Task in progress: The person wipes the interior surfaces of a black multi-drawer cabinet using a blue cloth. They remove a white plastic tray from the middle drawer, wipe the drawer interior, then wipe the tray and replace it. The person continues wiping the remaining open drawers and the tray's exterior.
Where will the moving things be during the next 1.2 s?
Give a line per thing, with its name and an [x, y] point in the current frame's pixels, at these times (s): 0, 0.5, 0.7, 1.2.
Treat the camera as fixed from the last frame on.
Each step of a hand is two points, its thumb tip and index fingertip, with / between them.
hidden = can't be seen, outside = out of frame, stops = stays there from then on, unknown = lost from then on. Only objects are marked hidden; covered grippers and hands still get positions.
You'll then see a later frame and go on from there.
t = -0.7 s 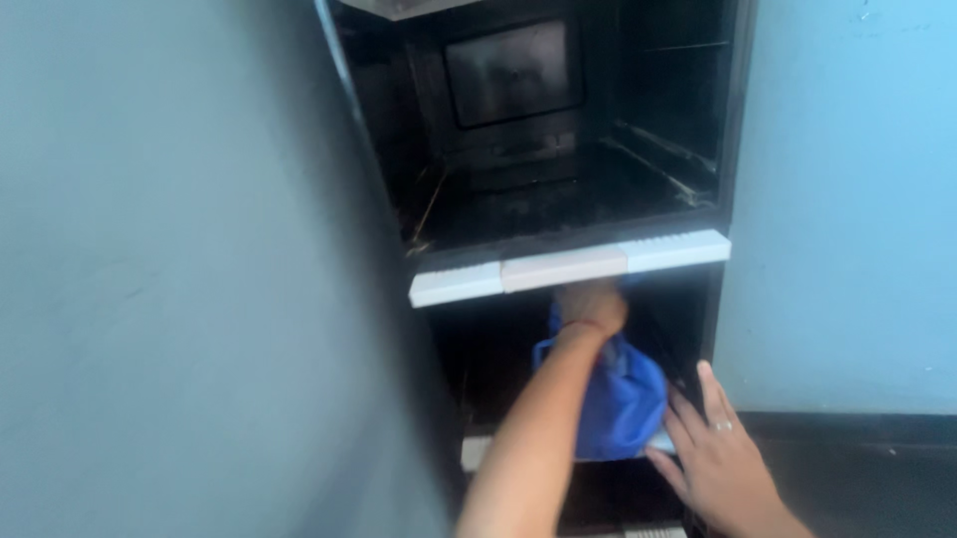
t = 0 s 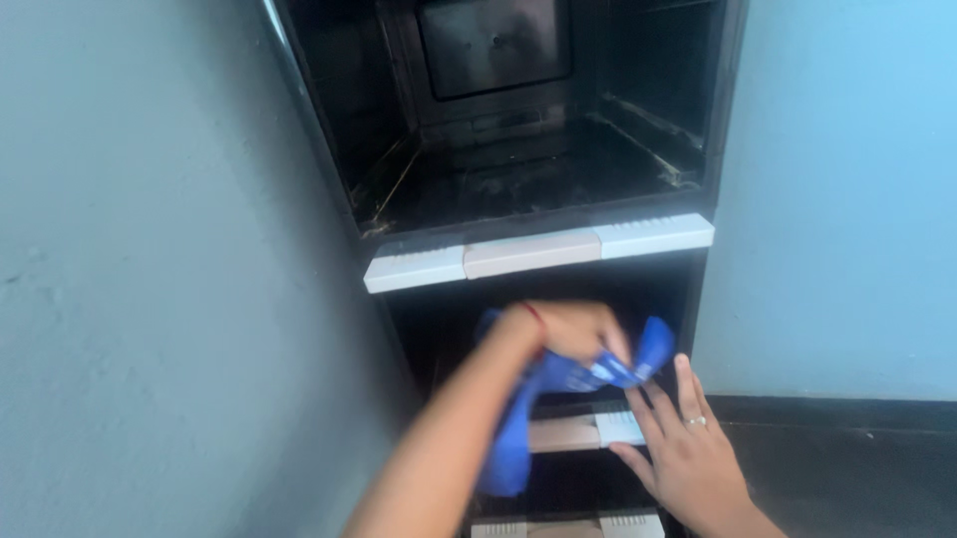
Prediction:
blue cloth: [561, 377] [663, 365] [654, 384] [536, 442]
left hand: [590, 356]/[630, 363] [629, 257]/[624, 256] [634, 287]/[635, 287] [580, 333]/[591, 335]

